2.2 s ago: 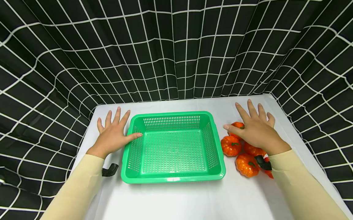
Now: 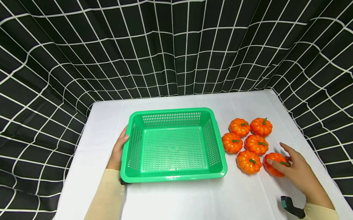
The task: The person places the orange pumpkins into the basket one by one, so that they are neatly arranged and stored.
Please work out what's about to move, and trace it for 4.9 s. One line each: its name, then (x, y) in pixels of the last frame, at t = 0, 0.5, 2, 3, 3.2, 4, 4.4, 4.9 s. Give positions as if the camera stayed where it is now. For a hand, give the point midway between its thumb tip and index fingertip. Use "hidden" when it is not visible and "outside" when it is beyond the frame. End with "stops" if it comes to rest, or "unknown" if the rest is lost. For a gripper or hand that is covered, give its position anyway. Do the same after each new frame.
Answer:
small orange pumpkin: (276, 164) (276, 164) (278, 158) (263, 148) (257, 146) (242, 140) (231, 139) (217, 137)
right hand: (278, 151) (278, 157) (281, 153) (267, 145) (263, 144) (246, 138) (235, 139) (220, 137)

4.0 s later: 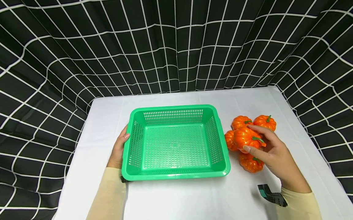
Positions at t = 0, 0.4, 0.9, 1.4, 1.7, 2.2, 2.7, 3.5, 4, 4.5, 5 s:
small orange pumpkin: (248, 140) (237, 139) (222, 137) (208, 136) (203, 135) (192, 130) (181, 129) (162, 125) (151, 122) (148, 120) (149, 127)
right hand: (250, 137) (238, 138) (224, 136) (209, 137) (203, 135) (192, 131) (180, 130) (159, 126) (148, 121) (147, 119) (148, 127)

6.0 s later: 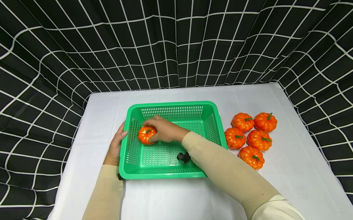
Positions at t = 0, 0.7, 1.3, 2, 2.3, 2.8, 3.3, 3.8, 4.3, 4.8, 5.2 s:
right hand: (149, 133) (151, 127) (151, 126) (154, 118) (156, 114) (159, 108) (164, 102) (172, 94) (183, 92) (196, 86) (208, 84)

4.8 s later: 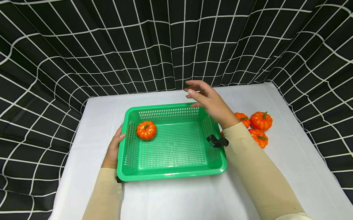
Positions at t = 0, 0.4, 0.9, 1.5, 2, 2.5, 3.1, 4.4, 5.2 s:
right hand: (191, 87) (202, 84) (214, 85) (225, 86) (236, 86) (245, 88) (251, 93) (269, 104) (264, 114)

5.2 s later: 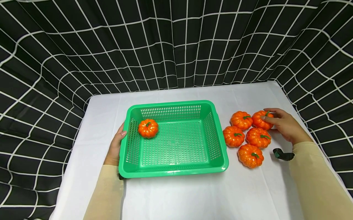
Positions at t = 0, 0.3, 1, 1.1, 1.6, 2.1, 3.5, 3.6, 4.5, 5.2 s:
small orange pumpkin: (263, 120) (263, 120) (265, 118) (266, 117) (267, 115) (267, 113) (256, 107) (255, 107) (242, 107) (234, 108)
right hand: (267, 113) (266, 114) (269, 111) (270, 110) (270, 108) (271, 106) (262, 99) (261, 99) (249, 99) (240, 99)

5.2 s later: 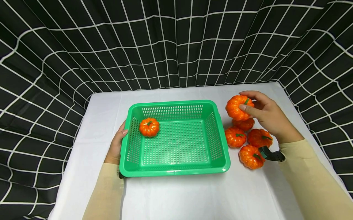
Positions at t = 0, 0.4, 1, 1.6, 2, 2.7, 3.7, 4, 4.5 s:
small orange pumpkin: (239, 108) (235, 109) (225, 112) (212, 118) (203, 120) (187, 121) (169, 116) (168, 120) (169, 123)
right hand: (243, 100) (238, 101) (228, 104) (214, 111) (205, 113) (188, 114) (170, 109) (168, 113) (168, 117)

